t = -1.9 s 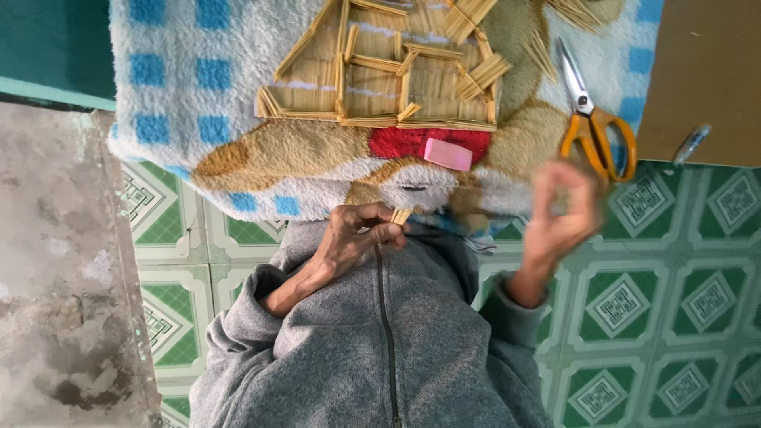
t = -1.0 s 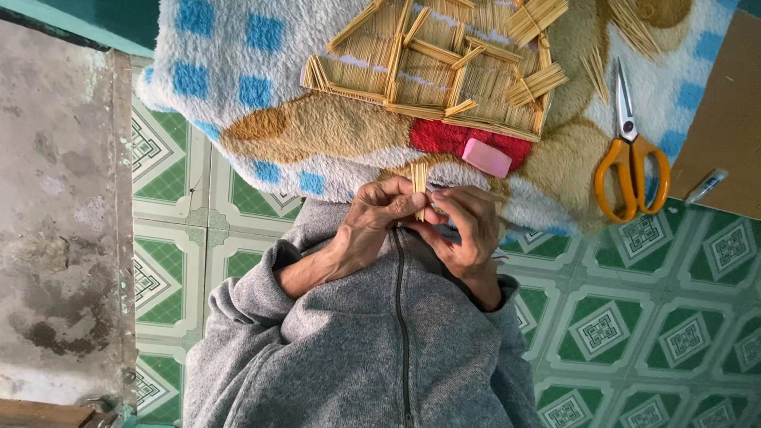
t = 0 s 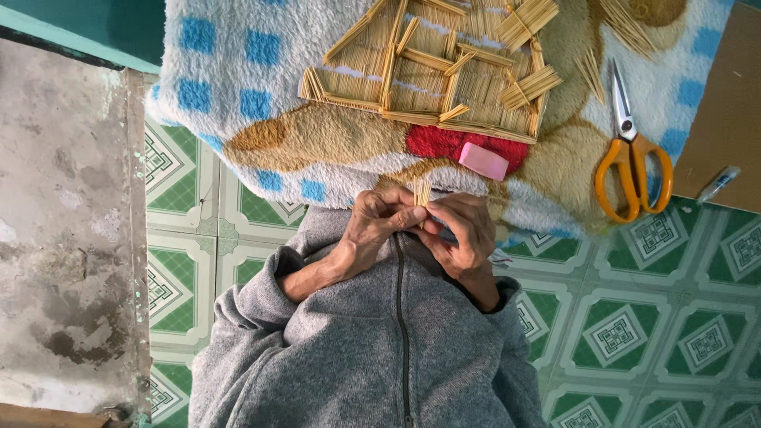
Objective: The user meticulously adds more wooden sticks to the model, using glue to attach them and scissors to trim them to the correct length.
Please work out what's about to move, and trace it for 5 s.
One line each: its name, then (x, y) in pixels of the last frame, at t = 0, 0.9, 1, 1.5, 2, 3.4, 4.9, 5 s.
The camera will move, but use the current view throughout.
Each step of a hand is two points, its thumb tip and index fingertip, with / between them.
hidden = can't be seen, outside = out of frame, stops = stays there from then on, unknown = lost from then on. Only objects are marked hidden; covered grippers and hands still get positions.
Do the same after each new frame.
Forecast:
orange-handled scissors: (629, 143) (629, 143) (629, 143) (629, 143) (629, 143) (629, 143) (638, 221) (589, 265)
small bundle of wooden sticks: (422, 196) (432, 212) (434, 215) (427, 224) (439, 221) (427, 205) (438, 219) (440, 222)
left hand: (431, 211)/(429, 215) (435, 223)/(434, 226) (434, 226)/(433, 225) (422, 233)/(427, 232) (437, 225)/(442, 226) (432, 223)/(432, 222) (438, 233)/(437, 239) (437, 238)/(442, 235)
right hand: (412, 222)/(428, 204) (450, 216)/(448, 194) (439, 219)/(439, 197) (431, 223)/(435, 221) (445, 213)/(447, 217) (415, 230)/(449, 191) (625, 242)/(634, 230) (575, 267)/(594, 247)

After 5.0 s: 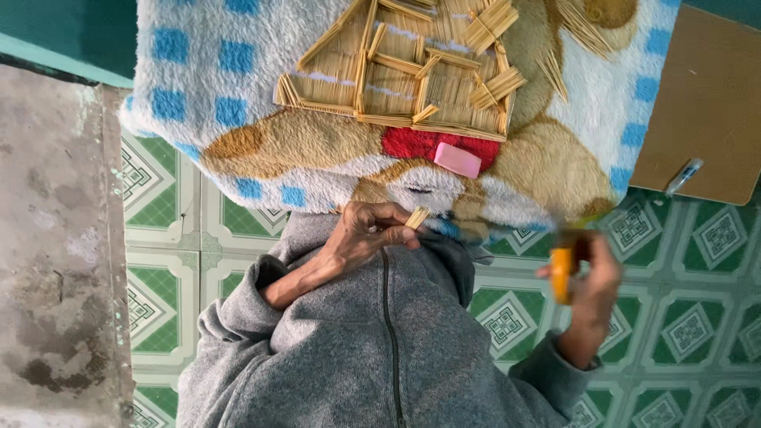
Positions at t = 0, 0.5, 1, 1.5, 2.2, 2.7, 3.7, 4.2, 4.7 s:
orange-handled scissors: (561, 256) (473, 236) (468, 237) (467, 241) (480, 240) (589, 169) (593, 155) stops
small bundle of wooden sticks: (416, 219) (416, 222) (418, 229) (416, 234) (416, 230) (419, 212) (413, 220) (406, 216) (418, 219)
right hand: (549, 259)/(565, 239) (469, 269)/(487, 216) (466, 267)/(478, 231) (458, 267)/(492, 253) (470, 267)/(496, 247) (582, 190)/(602, 199) (409, 206)/(414, 203) (406, 207)/(411, 206) (575, 100)/(570, 100)

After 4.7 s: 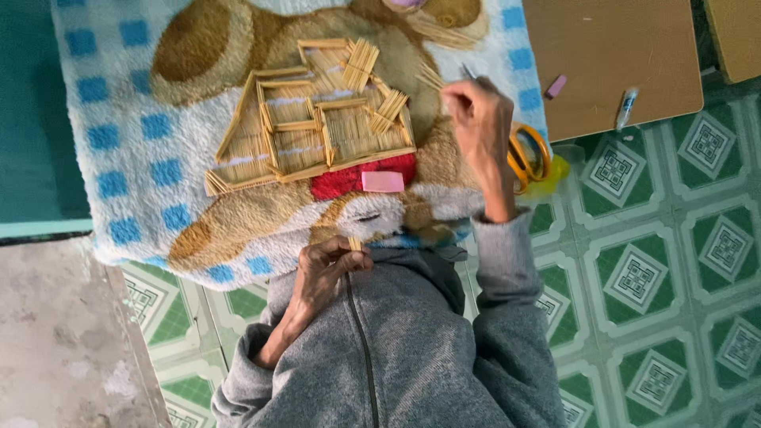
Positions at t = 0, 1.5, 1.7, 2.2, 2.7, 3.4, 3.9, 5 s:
small bundle of wooden sticks: (356, 245) (334, 238) (328, 230) (319, 229) (328, 229) (334, 235) (335, 234) (329, 236)
thin wooden stick: hidden hidden (425, 134) (350, 227) hidden hidden hidden hidden
left hand: (364, 254)/(366, 251) (345, 248)/(348, 254) (343, 237)/(345, 240) (333, 234)/(333, 244) (327, 233)/(326, 245) (342, 245)/(341, 246) (343, 244)/(346, 244) (340, 245)/(339, 246)
right hand: (446, 94)/(443, 96) (452, 71)/(448, 66) (422, 137)/(424, 148) (349, 231)/(355, 226) (343, 235)/(355, 223) (333, 266)/(324, 213) (333, 265)/(323, 213) (434, 155)/(439, 155)

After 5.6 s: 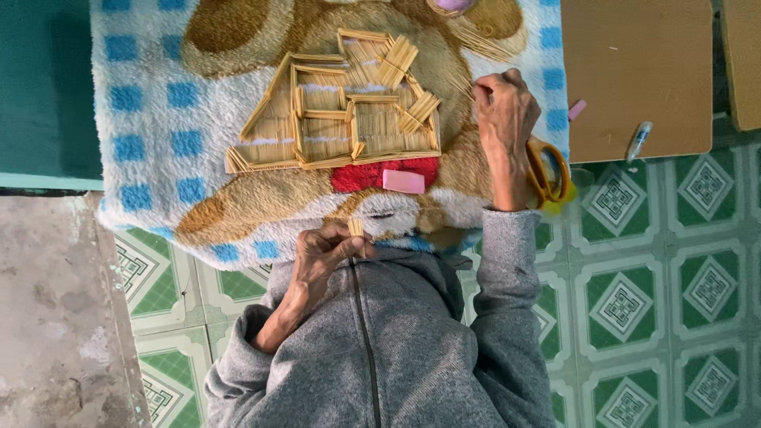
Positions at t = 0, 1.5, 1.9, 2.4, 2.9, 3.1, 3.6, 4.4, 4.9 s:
small bundle of wooden sticks: (356, 229) (351, 218) (349, 214) (347, 217) (348, 220) (350, 219) (352, 220) (427, 171) (472, 141)
thin wooden stick: hidden (367, 217) (364, 215) (453, 151) (465, 140) (465, 140) (465, 140) (465, 140) hidden
thin wooden stick: hidden hidden hidden hidden hidden hidden (499, 112) (514, 199) (515, 202)
left hand: (360, 241)/(360, 247) (357, 225)/(356, 228) (354, 222)/(352, 228) (351, 227)/(354, 230) (360, 229)/(364, 230) (362, 231)/(363, 235) (365, 232)/(360, 240) (469, 179)/(467, 178) (481, 134)/(482, 135)
right hand: (479, 87)/(477, 87) (370, 228)/(376, 222) (366, 225)/(371, 221) (454, 165)/(459, 160) (486, 104)/(483, 107) (475, 101)/(480, 103) (490, 99)/(490, 103) (513, 207)/(517, 204) (516, 212)/(518, 211)

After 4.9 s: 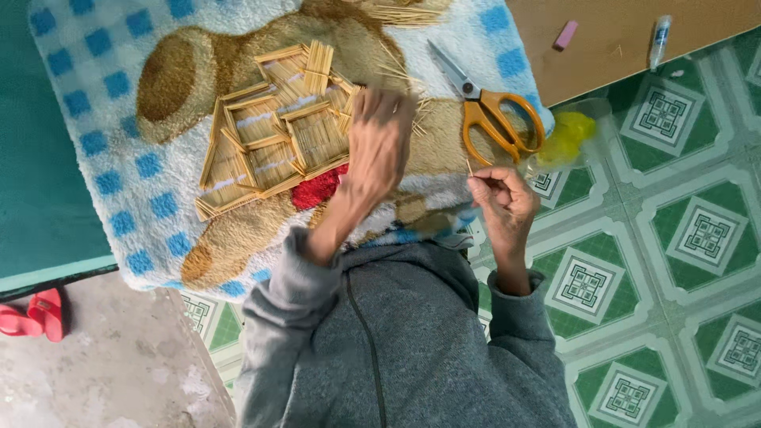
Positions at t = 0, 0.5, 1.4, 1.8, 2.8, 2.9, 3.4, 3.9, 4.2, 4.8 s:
thin wooden stick: (470, 169) (408, 192) (356, 228) (357, 226) (359, 229) (359, 227) (341, 225) (338, 223) (329, 230) (357, 239)
thin wooden stick: hidden hidden hidden hidden hidden (390, 194) (356, 228) (341, 225) hidden hidden
left hand: (406, 110)/(410, 111) (392, 211)/(390, 210) (365, 238)/(364, 232) (364, 236)/(362, 229) (363, 231)/(359, 227) (359, 228)/(356, 225) (347, 228)/(341, 227) (338, 228)/(336, 228) (329, 225)/(329, 229) (361, 241)/(359, 238)
right hand: (472, 179)/(477, 177) (417, 186)/(416, 183) (429, 121)/(429, 118) (415, 127)/(419, 126) (422, 167)/(424, 164) (399, 208)/(402, 200) (360, 232)/(362, 226) (347, 235)/(351, 232) (362, 228)/(360, 225) (352, 233)/(357, 227)

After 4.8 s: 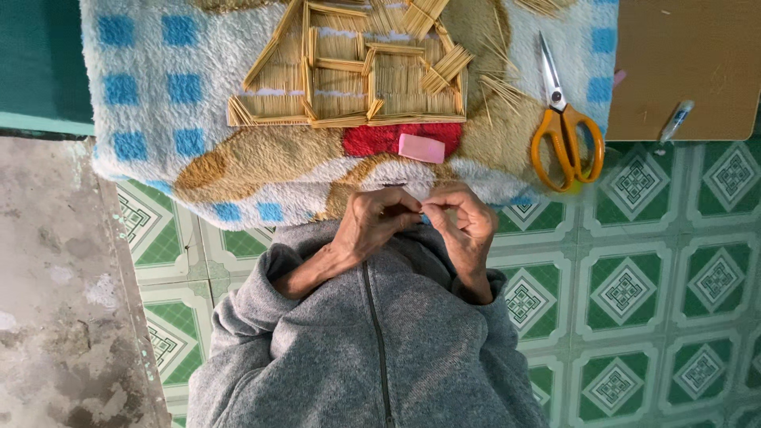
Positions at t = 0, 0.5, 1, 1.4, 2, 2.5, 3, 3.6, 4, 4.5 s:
thin wooden stick: (421, 210) (412, 200) (409, 199) (423, 201) (420, 204) (420, 203) (425, 203) (424, 203) (426, 203) (411, 205)
left hand: (422, 214)/(421, 210) (408, 198)/(405, 194) (418, 203)/(418, 201) (424, 212)/(424, 206) (422, 213)/(420, 207) (421, 210)/(418, 207) (424, 211)/(423, 207) (424, 210)/(423, 206) (425, 211)/(425, 206) (412, 213)/(408, 207)
right hand: (422, 203)/(428, 198) (425, 206)/(430, 204) (527, 125)/(527, 131) outside outside outside outside outside outside (426, 195)/(426, 193)

